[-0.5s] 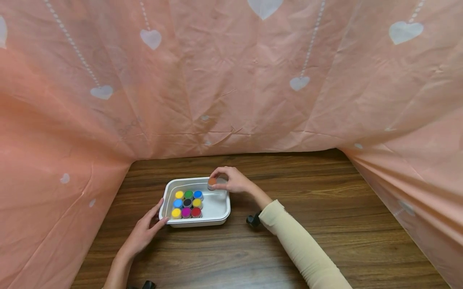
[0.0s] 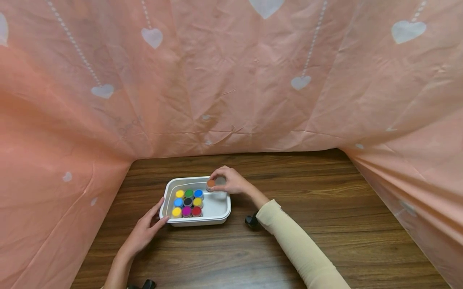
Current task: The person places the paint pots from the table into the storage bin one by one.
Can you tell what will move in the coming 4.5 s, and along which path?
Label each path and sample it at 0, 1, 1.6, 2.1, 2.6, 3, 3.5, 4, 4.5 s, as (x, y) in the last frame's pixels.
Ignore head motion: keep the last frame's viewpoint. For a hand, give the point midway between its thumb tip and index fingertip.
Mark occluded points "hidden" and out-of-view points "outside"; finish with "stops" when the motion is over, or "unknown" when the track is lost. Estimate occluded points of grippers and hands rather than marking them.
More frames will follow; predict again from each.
paint pot with orange-brown lid: (211, 185) (207, 192) stops
right hand: (214, 185) (210, 193) (211, 195) (211, 195) (212, 195) (211, 196) (212, 196) (214, 191) (225, 187)

